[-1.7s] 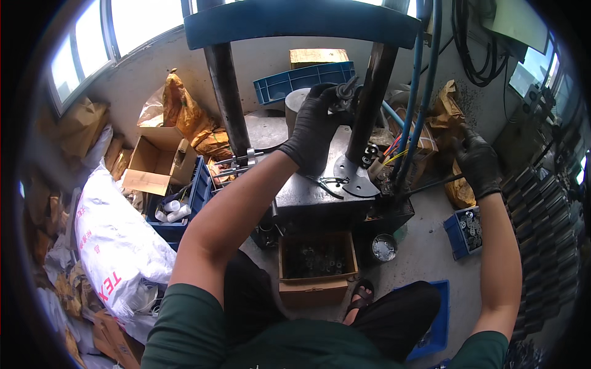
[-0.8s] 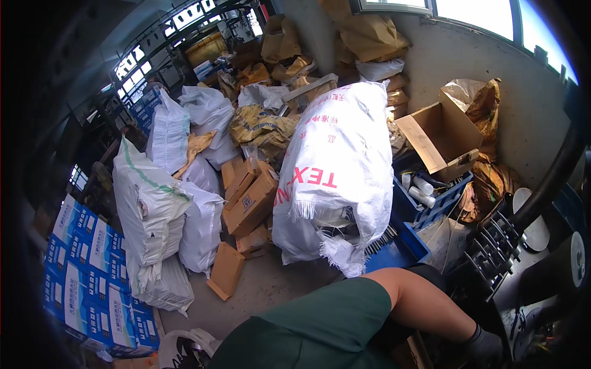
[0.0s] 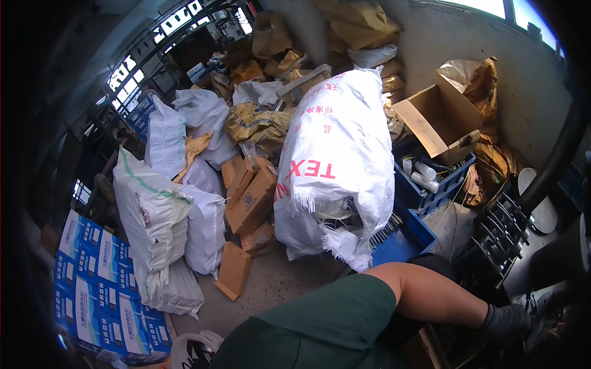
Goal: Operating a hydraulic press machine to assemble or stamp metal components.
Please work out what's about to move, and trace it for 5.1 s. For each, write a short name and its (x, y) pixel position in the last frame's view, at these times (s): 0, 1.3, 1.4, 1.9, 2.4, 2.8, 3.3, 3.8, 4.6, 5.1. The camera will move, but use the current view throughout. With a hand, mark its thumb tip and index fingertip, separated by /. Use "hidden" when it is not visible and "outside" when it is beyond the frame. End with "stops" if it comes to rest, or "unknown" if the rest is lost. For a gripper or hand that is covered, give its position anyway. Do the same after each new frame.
steel shaft with rotor discs: hidden hidden hidden hidden hidden hidden hidden (495, 261) (489, 259) (489, 271)
left hand: (507, 351)/(514, 336) outside outside outside (465, 368)/outside (464, 368)/outside outside (518, 313)/(531, 307) (494, 255)/(491, 265) (489, 265)/(489, 264)
right hand: outside/(519, 358) outside outside unknown

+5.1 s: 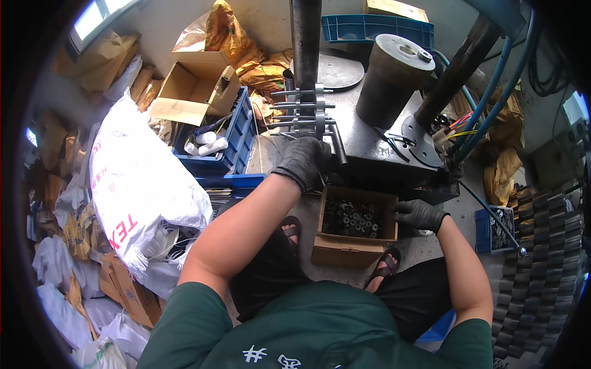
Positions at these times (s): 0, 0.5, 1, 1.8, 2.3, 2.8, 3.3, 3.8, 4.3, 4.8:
steel shaft with rotor discs: (319, 159) (370, 185) (368, 147) (367, 157) (374, 164) (377, 163) (375, 162) (375, 165) (371, 158) (363, 153)
small steel bearing: hidden hidden hidden hidden hidden hidden hidden hidden (437, 53) (425, 55)
left hand: (319, 153)/(319, 153) (376, 198)/(380, 181) (390, 153)/(389, 154) (377, 180)/(388, 166) (390, 169)/(390, 174) (392, 167)/(391, 171) (396, 175)/(396, 173) (384, 191)/(390, 179) (389, 165)/(387, 165) (382, 157)/(380, 157)
right hand: (396, 219)/(394, 212) (390, 223)/(388, 218) (359, 219)/(355, 210) (346, 229)/(346, 220) (347, 234)/(348, 225) (354, 232)/(354, 223) (387, 196)/(388, 184) (400, 160)/(401, 147) (438, 54)/(438, 50) (425, 55)/(430, 54)

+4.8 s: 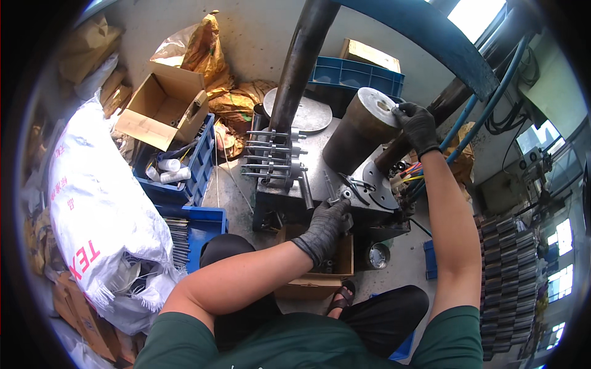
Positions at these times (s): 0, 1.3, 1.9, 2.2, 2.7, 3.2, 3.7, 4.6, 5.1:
steel shaft with rotor discs: (333, 200) (403, 91) (399, 88) (399, 90) (397, 88) (396, 89) (396, 88) (398, 90) (400, 92)
press lever with ball knob: (422, 229) (422, 229) (422, 229) (422, 229) (466, 246) (441, 255) (441, 256) (461, 222) (434, 255)
left hand: (349, 204)/(346, 202) (406, 106)/(407, 87) (406, 102)/(405, 84) (407, 100)/(405, 85) (403, 100)/(401, 83) (400, 99)/(396, 81) (403, 100)/(397, 81) (406, 99)/(402, 93) (407, 99)/(406, 94)
right hand: (396, 109)/(400, 108) (350, 250)/(348, 248) (351, 278)/(345, 268) (359, 286)/(358, 262) (453, 263)/(455, 254) (435, 291)/(435, 290) (439, 289)/(436, 283) (492, 194)/(495, 186) (433, 295)/(430, 287)

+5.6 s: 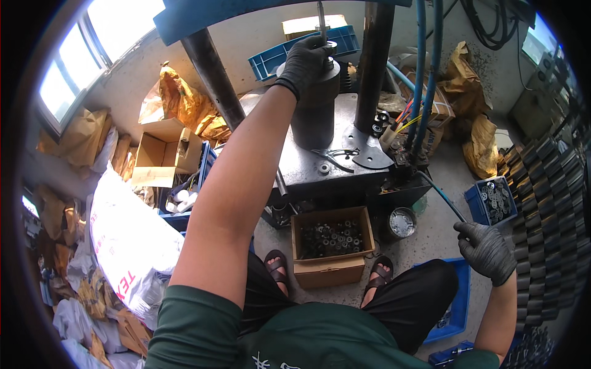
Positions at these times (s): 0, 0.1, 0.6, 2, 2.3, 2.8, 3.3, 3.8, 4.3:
steel shaft with rotor discs: (325, 44) (325, 44) (326, 45) (368, 143) (371, 237) (352, 224) (322, 179) (341, 217) (357, 215)
press lever with ball knob: (445, 200) (447, 205) (446, 198) (465, 167) (463, 197) stops
left hand: (336, 48)/(334, 43) (335, 48)/(334, 43) (336, 49)/(333, 43) (356, 163)/(364, 132) (351, 232)/(372, 215) (349, 213)/(352, 201) (327, 201)/(327, 176) (337, 220)/(349, 203) (290, 197)/(285, 174)
right hand: (465, 243)/(460, 230) (462, 248)/(458, 237) (466, 237)/(462, 227) (487, 130)/(490, 117) (406, 226)/(399, 212) (360, 193)/(341, 206) (387, 178)/(362, 186) (350, 211)/(342, 204) (362, 215)/(353, 210)

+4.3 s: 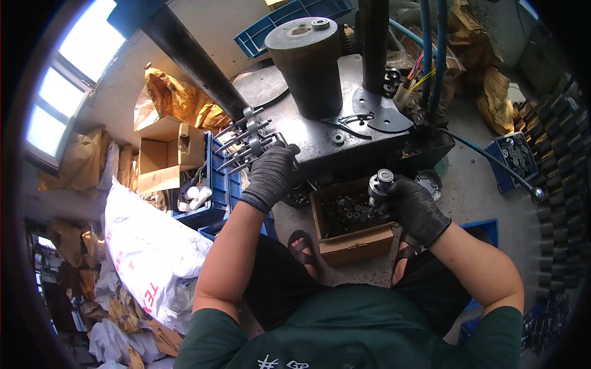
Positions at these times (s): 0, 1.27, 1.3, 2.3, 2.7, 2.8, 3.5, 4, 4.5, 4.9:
steel shaft with rotor discs: (381, 186) (398, 170) (401, 168) (538, 310) (515, 344) hidden hidden hidden hidden hidden
dark metal tube: (286, 150) (311, 137) (316, 137) (302, 137) (307, 137) (310, 138) (309, 142) stops
left hand: (304, 176)/(296, 151) (322, 163)/(321, 150) (323, 164)/(323, 149) (305, 166)/(307, 152) (314, 170)/(317, 157) (314, 171)/(318, 159) (287, 140)/(286, 132) (242, 150)/(249, 153) (257, 133)/(260, 132) (278, 139)/(276, 134)
right hand: (388, 186)/(376, 182) (406, 178)/(396, 167) (409, 174)/(400, 163) (549, 303)/(546, 304) (523, 340)/(524, 343) (522, 339)/(522, 344) (480, 198)/(480, 193) (401, 212)/(398, 204) (410, 204)/(404, 197) (411, 195)/(408, 190)

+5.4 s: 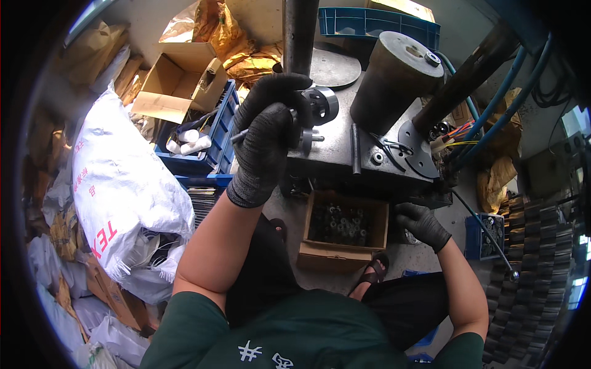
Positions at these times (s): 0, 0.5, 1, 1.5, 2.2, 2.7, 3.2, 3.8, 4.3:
steel shaft with rotor discs: (300, 113) (320, 129) (329, 123) (333, 125) (371, 178) (395, 181) (426, 147) (438, 31) (443, 36)
small steel bearing: (377, 159) (378, 157) (416, 111) (430, 56) (433, 57) (433, 57) (433, 57) hidden hidden
left hand: (289, 101)/(309, 83) (338, 104)/(344, 106) (350, 112)/(350, 110) (353, 115)/(353, 113) (382, 165)/(389, 165) (390, 204)/(393, 176) (411, 176)/(418, 141) (431, 42)/(430, 25) (439, 46)/(436, 31)
right hand: (396, 222)/(394, 211) (377, 166)/(384, 162) (413, 118)/(421, 112) (430, 57)/(435, 57) (384, 190)/(371, 175) (403, 199)/(388, 192) (415, 207)/(417, 179) (372, 242)/(375, 216) (420, 252)/(423, 231)

